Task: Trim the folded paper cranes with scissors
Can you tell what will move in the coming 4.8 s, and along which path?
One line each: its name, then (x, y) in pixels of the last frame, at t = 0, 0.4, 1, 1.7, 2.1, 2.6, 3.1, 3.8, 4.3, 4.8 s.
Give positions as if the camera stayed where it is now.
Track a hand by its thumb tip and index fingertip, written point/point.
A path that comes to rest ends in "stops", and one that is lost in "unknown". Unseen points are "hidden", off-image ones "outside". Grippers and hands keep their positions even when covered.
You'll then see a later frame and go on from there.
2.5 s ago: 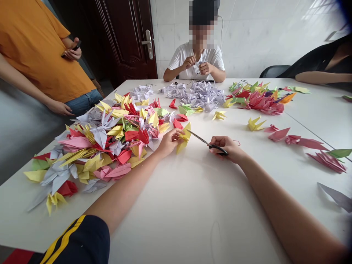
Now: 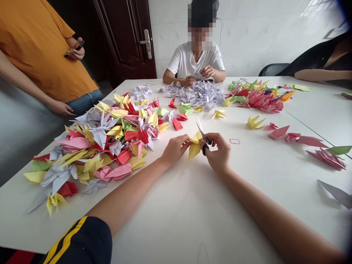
black-handled scissors: (204, 139) (212, 135) (212, 135) (208, 137) (212, 138) (208, 141) (210, 137) (220, 135) stops
yellow paper crane: (195, 144) (194, 137) stops
right hand: (202, 144)/(203, 139) (204, 141)/(210, 137) (204, 142)/(209, 137) (200, 142)/(206, 139) (200, 142)/(209, 139) (202, 143)/(205, 140) (201, 143)/(207, 139) (202, 141)/(212, 139) stops

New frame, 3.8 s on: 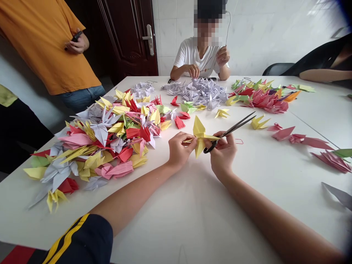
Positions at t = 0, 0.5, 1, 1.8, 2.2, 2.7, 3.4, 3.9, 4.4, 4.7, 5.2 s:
black-handled scissors: (224, 134) (225, 134) (223, 133) (218, 134) (219, 133) (221, 132) (222, 132) (214, 137) (197, 147) stops
yellow paper crane: (200, 136) (199, 136) (198, 137) (198, 137) (199, 137) (200, 138) (198, 136) (194, 136) (178, 128) stops
left hand: (197, 138)/(196, 140) (196, 138)/(194, 139) (200, 136)/(195, 138) (198, 135)/(194, 140) (199, 136)/(195, 139) (198, 137)/(197, 140) (198, 137)/(195, 138) (196, 139)/(190, 136) (179, 132)/(173, 126) (179, 133)/(176, 128) (178, 132)/(175, 128)
right hand: (205, 140)/(216, 139) (205, 140)/(216, 138) (202, 141)/(215, 138) (202, 139)/(209, 139) (204, 139)/(212, 138) (204, 140)/(212, 137) (206, 139)/(216, 136) (200, 142)/(212, 137) (192, 155)/(202, 150) stops

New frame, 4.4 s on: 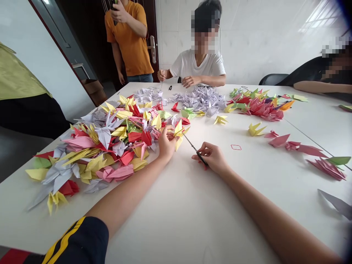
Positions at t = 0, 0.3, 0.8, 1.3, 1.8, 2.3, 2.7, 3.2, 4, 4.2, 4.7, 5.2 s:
black-handled scissors: (197, 152) (196, 152) (197, 152) (196, 153) (197, 153) (201, 145) (202, 146) (203, 147) (207, 147) (212, 146) (220, 135) (215, 139)
yellow paper crane: (179, 133) (181, 135) (180, 134) (179, 134) (179, 134) (173, 130) (175, 130) (174, 128) (180, 125) (186, 125) (247, 114) (247, 114)
left hand: (180, 137)/(174, 131) (180, 138)/(177, 133) (179, 137)/(176, 133) (179, 137)/(176, 133) (178, 137)/(176, 133) (172, 132)/(165, 128) (175, 130)/(169, 129) (174, 130)/(168, 129) (173, 127)/(171, 128) (171, 126)/(169, 129) (178, 134)/(178, 134) (177, 140)/(179, 133)
right hand: (192, 160)/(202, 155) (191, 159)/(202, 156) (190, 158)/(202, 155) (190, 159)/(202, 155) (190, 159)/(202, 155) (197, 153)/(204, 149) (201, 154)/(204, 148) (202, 154)/(204, 149) (206, 153)/(207, 149) (213, 151)/(215, 148) (218, 138)/(222, 141) (212, 141)/(216, 141)

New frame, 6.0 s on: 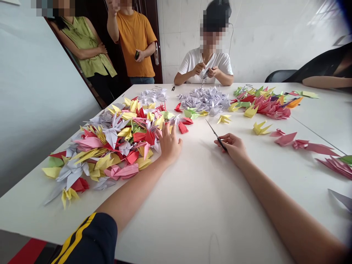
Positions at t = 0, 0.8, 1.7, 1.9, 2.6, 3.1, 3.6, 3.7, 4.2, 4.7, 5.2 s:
yellow paper crane: hidden hidden hidden hidden (167, 128) (198, 141) (199, 139) (199, 139) (203, 140) (203, 144) (202, 145)
left hand: (178, 139)/(175, 125) (181, 134)/(187, 133) (149, 147)/(152, 149) (150, 149)/(157, 152) (156, 136)/(158, 139) (191, 147)/(197, 148) (195, 145)/(198, 147) (194, 145)/(197, 148) (195, 148)/(200, 146) (200, 148)/(205, 145) (205, 148)/(203, 144)
right hand: (214, 140)/(219, 140) (215, 141)/(219, 140) (215, 140)/(220, 140) (215, 140)/(220, 140) (215, 140)/(220, 140) (214, 144)/(217, 138) (210, 141)/(213, 137) (211, 140)/(213, 136) (208, 142)/(210, 139) (206, 147)/(209, 141) (206, 149)/(208, 142)

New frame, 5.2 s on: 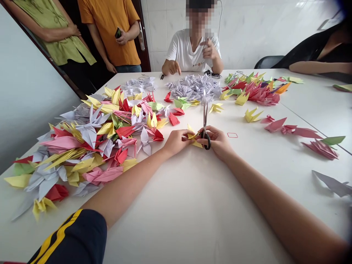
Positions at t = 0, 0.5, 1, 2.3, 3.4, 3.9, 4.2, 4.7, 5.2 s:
black-handled scissors: (205, 129) (201, 130) (205, 135) (199, 140) stops
yellow paper crane: (194, 137) (186, 134) (181, 129) (178, 127) stops
left hand: (196, 140)/(195, 136) (189, 137)/(190, 127) (183, 131)/(183, 126) (181, 131)/(175, 125) (177, 128)/(174, 124) stops
right hand: (198, 141)/(200, 133) (196, 142)/(197, 135) (206, 140)/(206, 136) (196, 147)/(202, 143) stops

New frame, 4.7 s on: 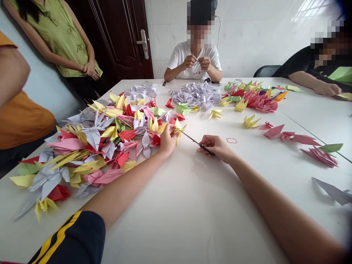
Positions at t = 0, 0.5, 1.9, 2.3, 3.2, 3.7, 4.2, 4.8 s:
black-handled scissors: (200, 144) (199, 145) (199, 145) (206, 132) (205, 134) (204, 135) (201, 135) (207, 134)
yellow paper crane: (179, 130) (179, 131) (179, 131) (179, 130) (192, 141) stops
left hand: (177, 133)/(176, 129) (177, 133)/(176, 129) (178, 133)/(175, 132) (178, 131)/(175, 131) (192, 142)/(188, 144) (193, 141)/(188, 142) (191, 140)/(190, 142) (195, 139)/(187, 141)
right hand: (196, 151)/(202, 148) (196, 151)/(202, 148) (195, 153)/(201, 148) (204, 140)/(205, 136) (197, 143)/(202, 136) (195, 142)/(202, 136) (196, 143)/(202, 136) (198, 141)/(206, 134)

